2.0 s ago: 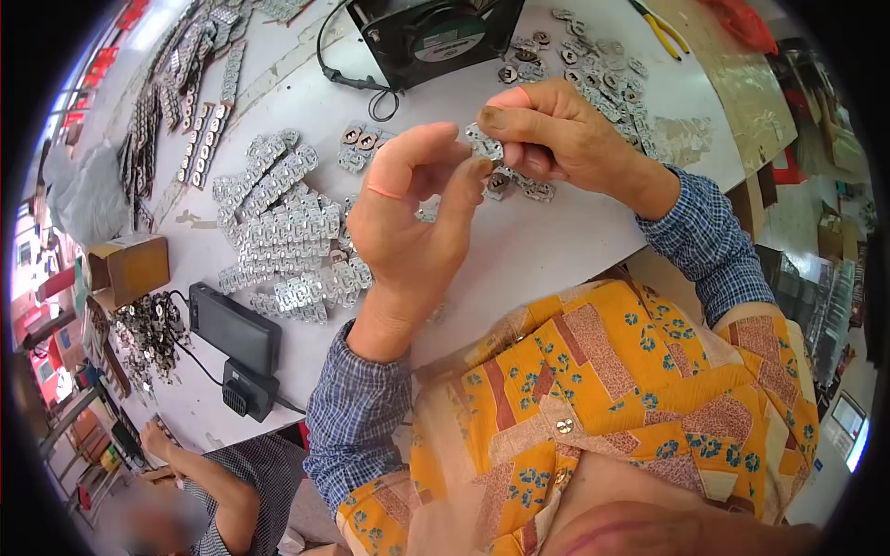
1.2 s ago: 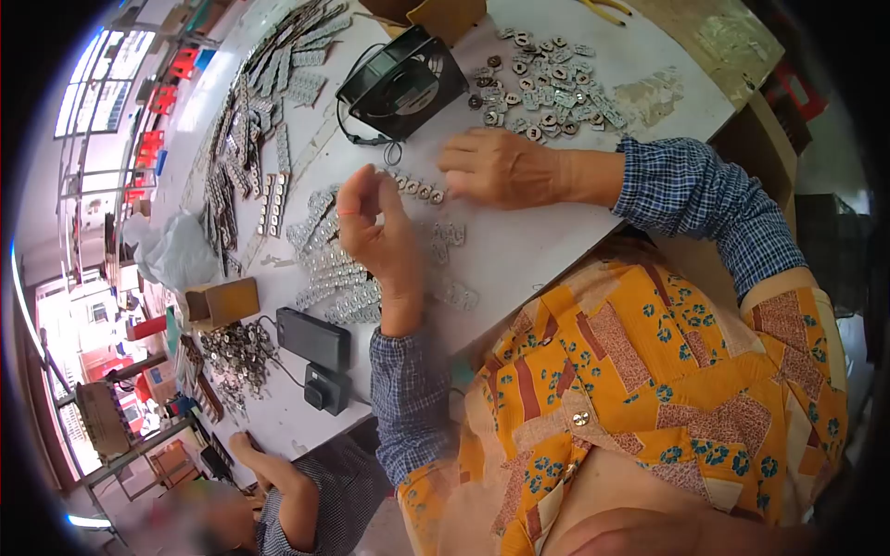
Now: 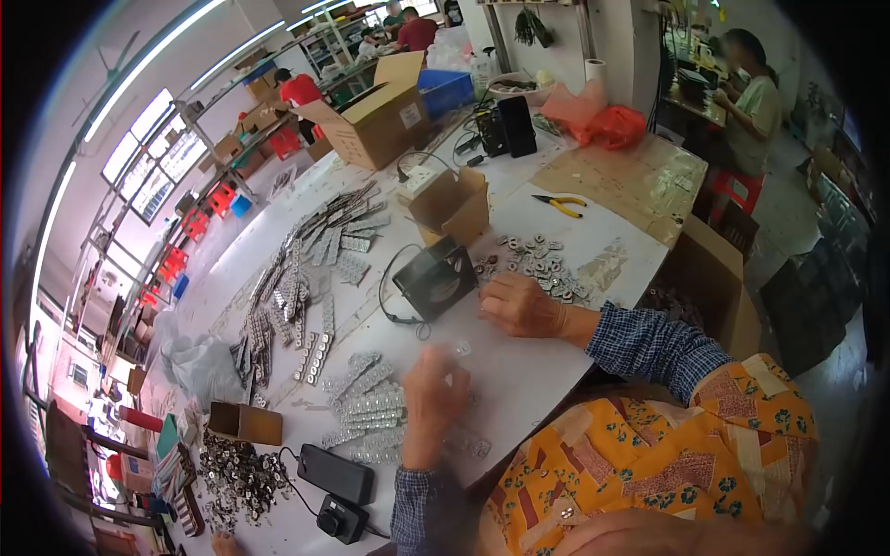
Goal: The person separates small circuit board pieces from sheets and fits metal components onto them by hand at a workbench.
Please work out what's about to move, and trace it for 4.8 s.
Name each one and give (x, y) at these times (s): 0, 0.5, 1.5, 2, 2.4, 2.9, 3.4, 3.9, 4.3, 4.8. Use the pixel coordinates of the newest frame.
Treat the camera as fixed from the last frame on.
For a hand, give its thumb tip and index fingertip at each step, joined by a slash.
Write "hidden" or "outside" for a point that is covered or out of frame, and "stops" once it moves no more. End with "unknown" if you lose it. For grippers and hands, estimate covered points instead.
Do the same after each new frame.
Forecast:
silver circuit board strip: (456, 353) (446, 339) (471, 351) (491, 377) (482, 386) (491, 395) (482, 358) (457, 363) (468, 366) (464, 359)
left hand: (459, 366)/(449, 362) (452, 352)/(439, 339) (458, 362)/(450, 348) (465, 380)/(461, 367) (466, 375)/(465, 373) (467, 373)/(470, 374) (453, 356)/(448, 341) (441, 353)/(434, 341) stops
right hand: (487, 318)/(496, 310) (480, 321)/(491, 313) (473, 339)/(477, 347) (473, 357)/(488, 364) (476, 369)/(483, 361) (472, 351)/(481, 362) (460, 333)/(473, 345) (469, 381)/(479, 380) (459, 335)/(474, 346) (463, 336)/(477, 338)

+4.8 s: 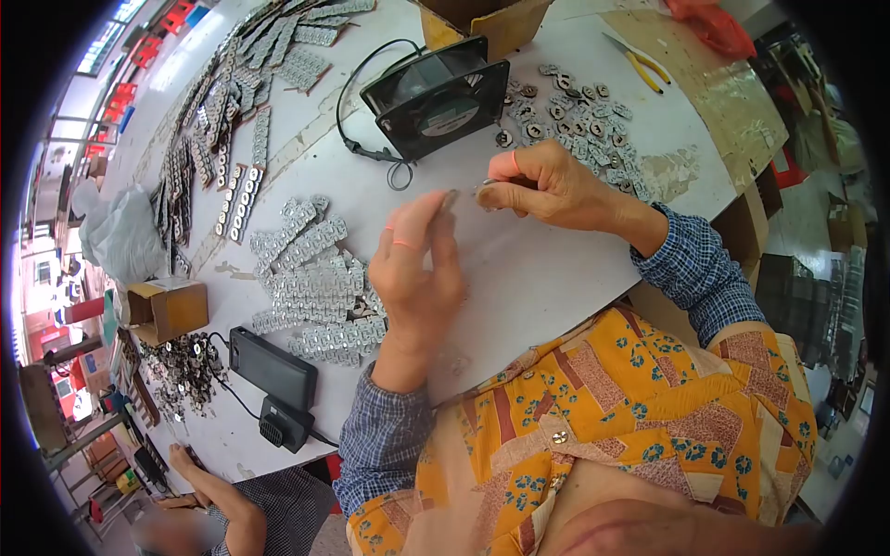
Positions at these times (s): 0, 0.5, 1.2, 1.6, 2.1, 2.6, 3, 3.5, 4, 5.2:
silver circuit board strip: (451, 200) (483, 217) (461, 214) (462, 204) (460, 209) (481, 227) (474, 239) (470, 211) (473, 209) (480, 238)
left hand: (449, 219)/(445, 198) (475, 237)/(478, 210) (456, 221)/(455, 206) (448, 216)/(449, 197) (451, 225)/(448, 206) (472, 235)/(476, 211) (460, 231)/(459, 215) (452, 221)/(449, 200) (462, 226)/(459, 211) (470, 239)/(472, 223)
right hand: (486, 198)/(502, 201) (502, 206)/(515, 204) (478, 189)/(492, 211) (469, 198)/(487, 219) (479, 202)/(496, 209) (491, 220)/(509, 221) (486, 203)/(500, 232) (476, 205)/(503, 225) (478, 196)/(497, 215) (494, 206)/(502, 236)

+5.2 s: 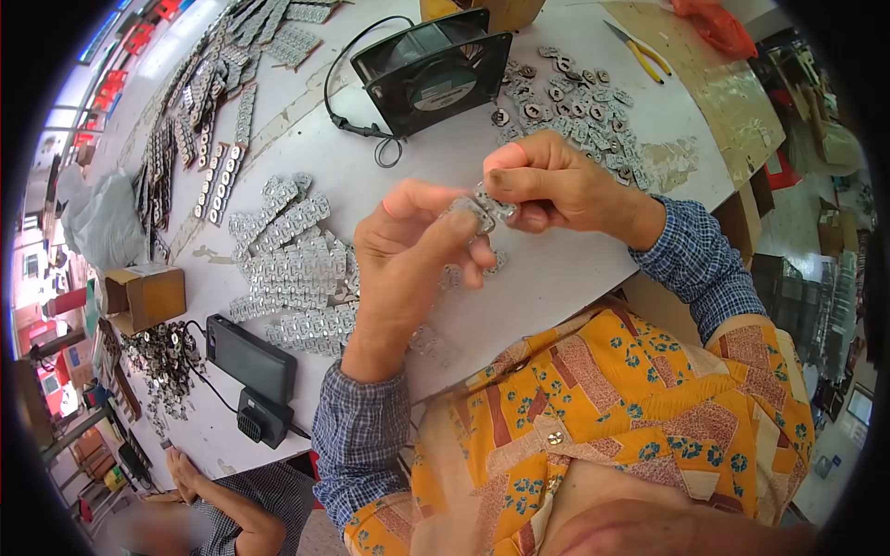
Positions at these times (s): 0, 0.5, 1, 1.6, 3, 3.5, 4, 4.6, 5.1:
silver circuit board strip: (476, 215) (464, 188) (469, 187) (471, 203) (470, 195) (470, 196) (476, 199) (475, 186) (476, 184)
left hand: (465, 216)/(466, 199) (453, 205)/(448, 182) (459, 206)/(456, 184) (469, 212)/(471, 182) (447, 201)/(447, 184) (460, 203)/(461, 184) (457, 201)/(460, 176) (471, 208)/(449, 180) (464, 207)/(442, 177)
right hand: (492, 180)/(500, 213) (475, 175)/(497, 197) (474, 161)/(492, 193) (485, 206)/(504, 201) (474, 175)/(489, 203) (484, 178)/(499, 175) (478, 179)/(496, 209) (478, 166)/(491, 201) (480, 163)/(499, 181)

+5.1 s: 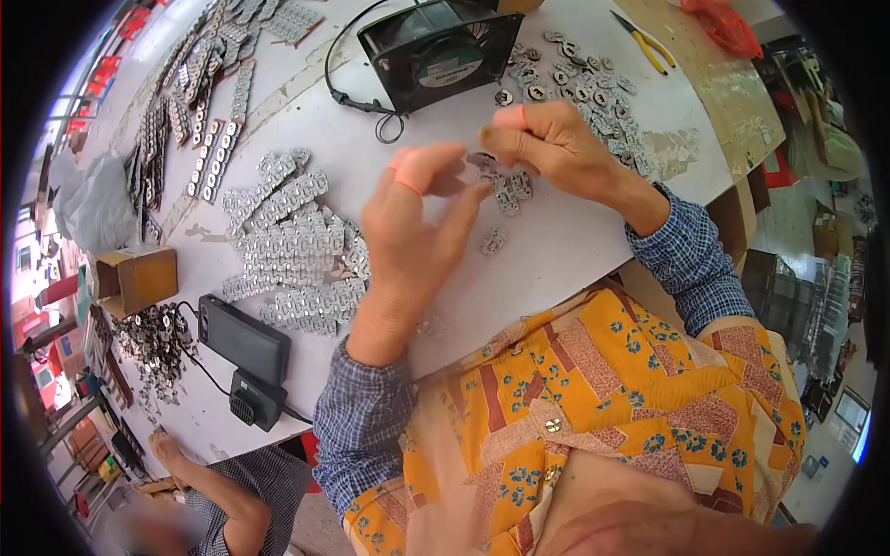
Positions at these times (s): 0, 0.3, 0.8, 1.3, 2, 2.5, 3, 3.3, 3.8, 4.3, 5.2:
silver circuit board strip: hidden (422, 253) (436, 257) (422, 182) (435, 172) (469, 197) (477, 209) (480, 206) (490, 213) (478, 192) (467, 161)
left hand: (468, 183)/(448, 152) (387, 196)/(374, 172) (418, 258)/(424, 231) (405, 168)/(396, 159) (425, 161)/(415, 160) (454, 194)/(446, 180) (454, 207)/(447, 201) (464, 208)/(458, 197) (477, 218)/(476, 213) (465, 190)/(471, 186) (451, 185)/(453, 150)
right hand: (486, 140)/(504, 159) (475, 188)/(489, 176) (504, 131)/(512, 125) (491, 148)/(491, 168) (495, 128)/(493, 166) (489, 160)/(498, 192) (502, 178)/(520, 201) (496, 200)/(515, 208) (503, 208)/(518, 220) (492, 163)/(497, 192) (478, 161)/(497, 179)

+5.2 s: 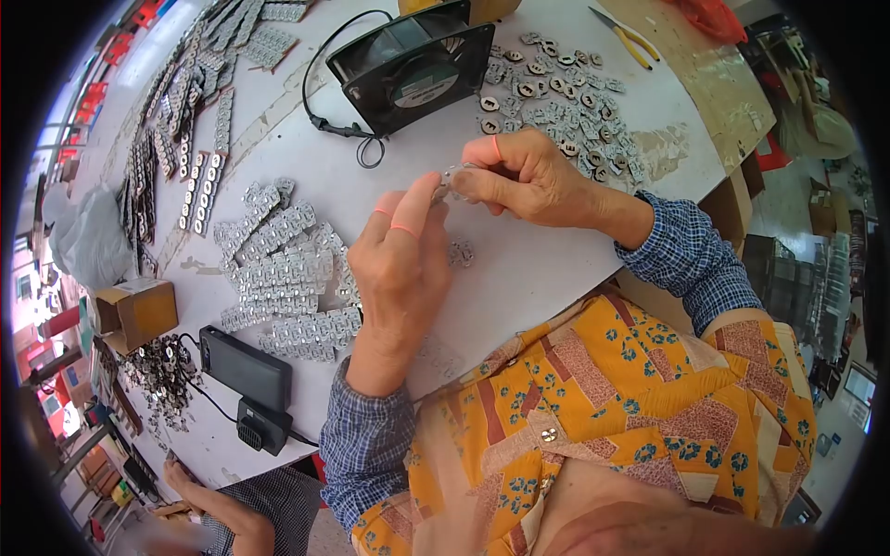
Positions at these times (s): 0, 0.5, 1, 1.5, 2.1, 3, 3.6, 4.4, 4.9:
silver circuit board strip: (446, 185) (483, 213) (463, 184) (468, 213) (450, 206) (455, 195) (462, 217) (451, 194) (437, 196)
small circuit board piece with metal ring: hidden (472, 138) (485, 191) (498, 245) stops
left hand: (434, 209)/(432, 175) (459, 226)/(467, 203) (446, 204)/(452, 172) (461, 225)/(464, 205) (445, 217)/(441, 201) (446, 216)/(446, 197) (454, 221)/(457, 194) (436, 210)/(430, 189) (426, 207)/(421, 189)
right hand: (457, 183)/(480, 199) (468, 133)/(484, 161) (480, 176)/(498, 172) (482, 202)/(497, 206) (463, 182)/(482, 209) (463, 182)/(477, 203) (475, 204)/(495, 206) (465, 171)/(485, 200) (464, 177)/(483, 201)

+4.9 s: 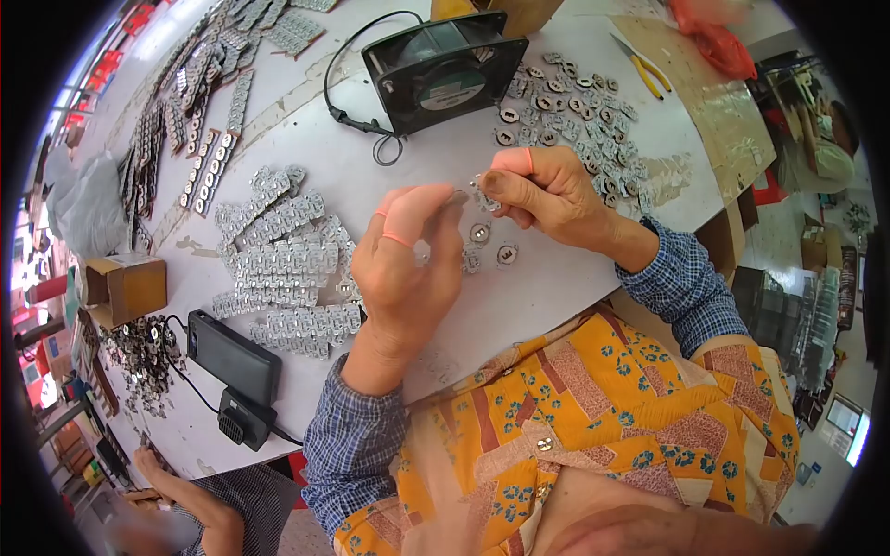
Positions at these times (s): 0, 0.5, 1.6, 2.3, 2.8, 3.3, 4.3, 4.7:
silver circuit board strip: (458, 199) (472, 200) (480, 212) (449, 197) (475, 201) (470, 205) (470, 230) (472, 227)
left hand: (444, 209)/(444, 189) (457, 208)/(455, 187) (455, 213)/(461, 206) (445, 210)/(444, 185) (463, 217)/(464, 197) (462, 212)/(462, 191) (456, 228)/(452, 209) (447, 228)/(452, 218)
right hand: (486, 183)/(499, 210) (482, 189)/(508, 213) (492, 190)/(498, 220) (480, 190)/(490, 220) (487, 185)/(507, 201) (483, 201)/(495, 221) (488, 226)/(503, 224) (483, 214)/(487, 236)

